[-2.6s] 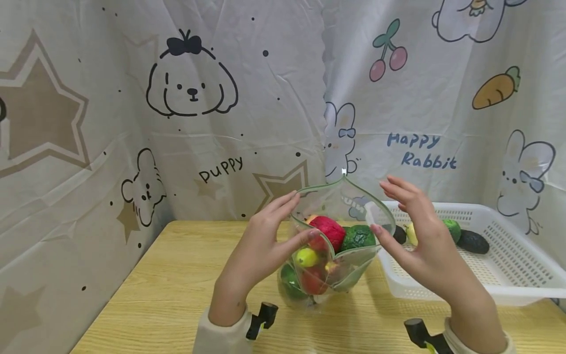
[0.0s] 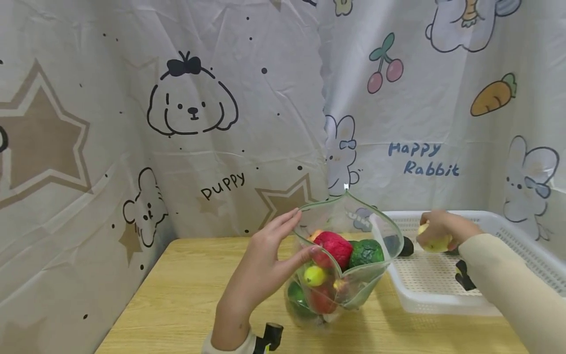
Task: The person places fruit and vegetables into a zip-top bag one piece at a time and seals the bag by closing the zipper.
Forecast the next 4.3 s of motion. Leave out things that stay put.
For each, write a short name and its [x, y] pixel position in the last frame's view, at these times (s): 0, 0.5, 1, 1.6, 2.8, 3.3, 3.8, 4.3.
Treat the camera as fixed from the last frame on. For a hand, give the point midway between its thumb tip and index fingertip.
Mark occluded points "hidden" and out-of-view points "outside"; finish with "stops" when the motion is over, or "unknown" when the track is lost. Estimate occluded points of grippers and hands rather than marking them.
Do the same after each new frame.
clear zip-top bag with green zipper: [338, 261] [339, 262] [338, 265] [333, 265] [333, 266] [331, 274] [326, 263] [325, 268]
pale yellow round fruit: [434, 237] [419, 193] [359, 247] [338, 245] [306, 263] [309, 274] [312, 257] [317, 271]
left hand: [304, 229] [304, 229] [304, 229] [300, 226] [277, 210] [268, 237] [271, 221] [288, 229]
right hand: [408, 233] [393, 185] [341, 226] [335, 224] [335, 181] [345, 193] [359, 184] [364, 197]

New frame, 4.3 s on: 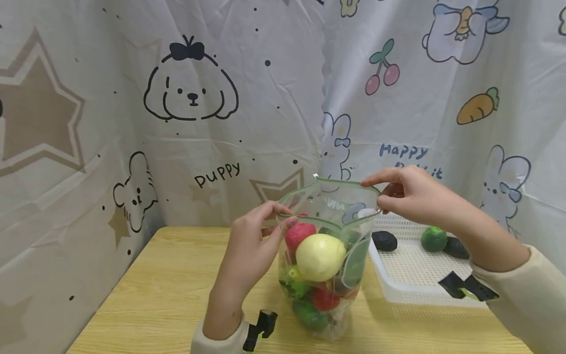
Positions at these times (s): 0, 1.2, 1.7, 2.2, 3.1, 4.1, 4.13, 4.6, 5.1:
green avocado: [433, 239] [435, 239] [426, 243] [420, 230] [370, 167] [342, 195] [337, 208] [326, 219] [326, 219]
right hand: [361, 192] [422, 226] [411, 238] [404, 227] [364, 171] [340, 183] [341, 183] [348, 180] [368, 175]

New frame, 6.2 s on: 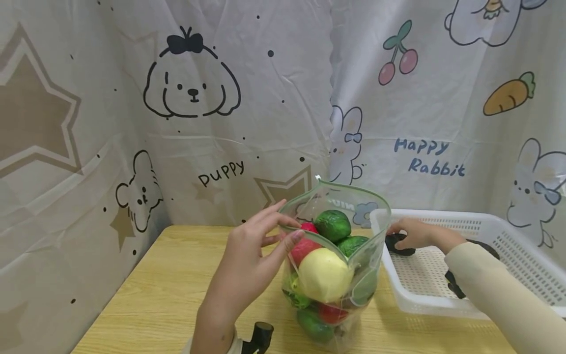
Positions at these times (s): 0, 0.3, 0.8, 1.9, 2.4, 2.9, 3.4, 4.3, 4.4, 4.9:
black avocado: [401, 244] [403, 251] [404, 255] [405, 222] [410, 171] [370, 190] [357, 207] [359, 213] [346, 229] [346, 236]
left hand: [295, 231] [295, 231] [295, 232] [291, 218] [299, 225] [297, 217] [299, 219] [298, 235] stops
right hand: [380, 239] [385, 247] [386, 254] [385, 221] [391, 174] [353, 191] [340, 207] [344, 211] [345, 211] [351, 207]

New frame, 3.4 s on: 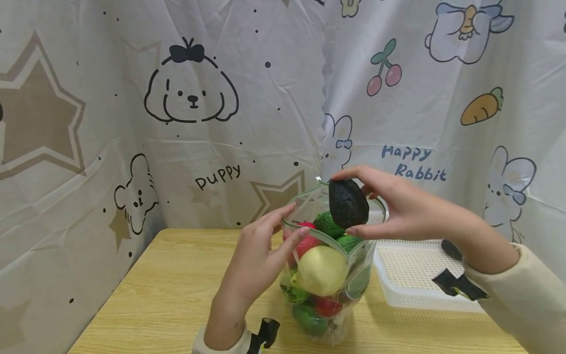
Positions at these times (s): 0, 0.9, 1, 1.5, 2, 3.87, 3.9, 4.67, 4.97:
black avocado: [348, 204] [351, 210] [338, 224] [339, 232] stops
black avocado: [453, 249] [453, 249] [453, 249] [453, 249] [453, 249] [439, 252] [439, 252] [425, 257] [425, 250]
left hand: [296, 215] [295, 230] [295, 231] [297, 230] [296, 230] [297, 235] stops
right hand: [333, 204] [337, 208] [338, 208] [343, 204] [371, 190] unknown

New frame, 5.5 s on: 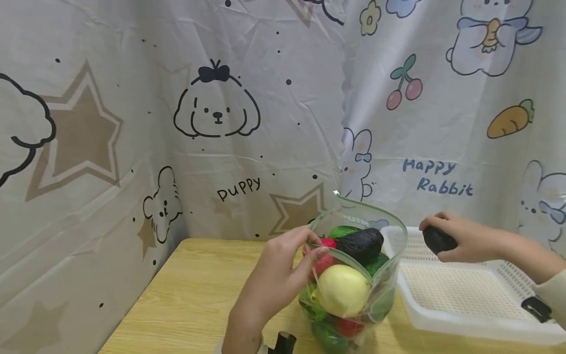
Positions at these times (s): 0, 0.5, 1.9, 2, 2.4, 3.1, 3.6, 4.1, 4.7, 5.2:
clear zip-top bag with green zipper: [350, 277] [352, 279] [352, 281] [351, 281] [353, 283] [353, 283] [356, 281] [357, 284] [366, 284] [352, 297]
pale yellow round fruit: [342, 290] [342, 290] [342, 290] [342, 290] [342, 290] [342, 290] [342, 290] [352, 292] [371, 295] [357, 329]
green avocado: [344, 234] [344, 234] [344, 234] [344, 234] [344, 234] [344, 234] [344, 234] [342, 235] [343, 239] [325, 257]
black avocado: [359, 245] [359, 245] [359, 245] [359, 245] [359, 245] [359, 245] [359, 245] [362, 241] [362, 245] [345, 270]
black avocado: [440, 240] [425, 187] [385, 214] [385, 214] [380, 269] [380, 269] [380, 269] [387, 261] [394, 262] [389, 291]
left hand: [318, 249] [320, 250] [320, 250] [320, 250] [322, 252] [322, 251] [322, 248] [329, 250] [325, 237] [309, 231]
right hand: [416, 241] [403, 199] [370, 223] [370, 224] [378, 225] [402, 254] [372, 271] [377, 270] [405, 275] [395, 329]

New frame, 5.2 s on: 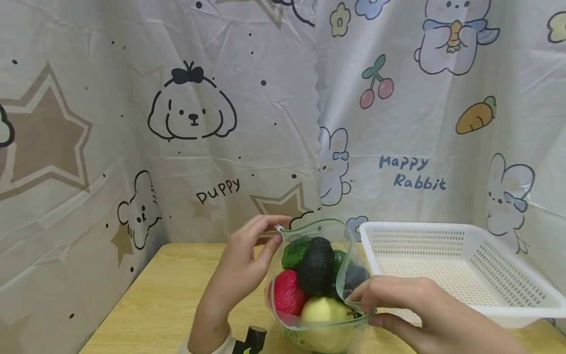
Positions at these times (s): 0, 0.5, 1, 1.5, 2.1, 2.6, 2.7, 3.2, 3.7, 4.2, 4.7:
clear zip-top bag with green zipper: [318, 289] [311, 274] [317, 278] [321, 273] [332, 284] [341, 295] [341, 295] [341, 297] [337, 297] [333, 292] [320, 284]
pale yellow round fruit: [327, 323] [337, 280] [343, 286] [350, 273] [367, 287] [398, 293] [398, 293] [386, 294] [376, 295] [367, 295] [351, 280]
green avocado: [296, 253] [273, 253] [277, 256] [283, 253] [299, 264] [307, 280] [307, 279] [309, 281] [305, 270] [295, 263] [283, 255]
black avocado: [317, 265] [305, 241] [313, 245] [314, 236] [330, 250] [333, 254] [333, 254] [336, 258] [339, 263] [334, 255] [320, 241]
black avocado: [354, 281] [338, 238] [347, 244] [349, 230] [359, 243] [381, 251] [381, 251] [376, 253] [371, 256] [366, 257] [352, 241]
left hand: [280, 226] [251, 218] [259, 222] unknown
right hand: [357, 318] [441, 242] [374, 253] [384, 219] [364, 231] [296, 261] [296, 261] [309, 254] [336, 245] [363, 242] [390, 225]

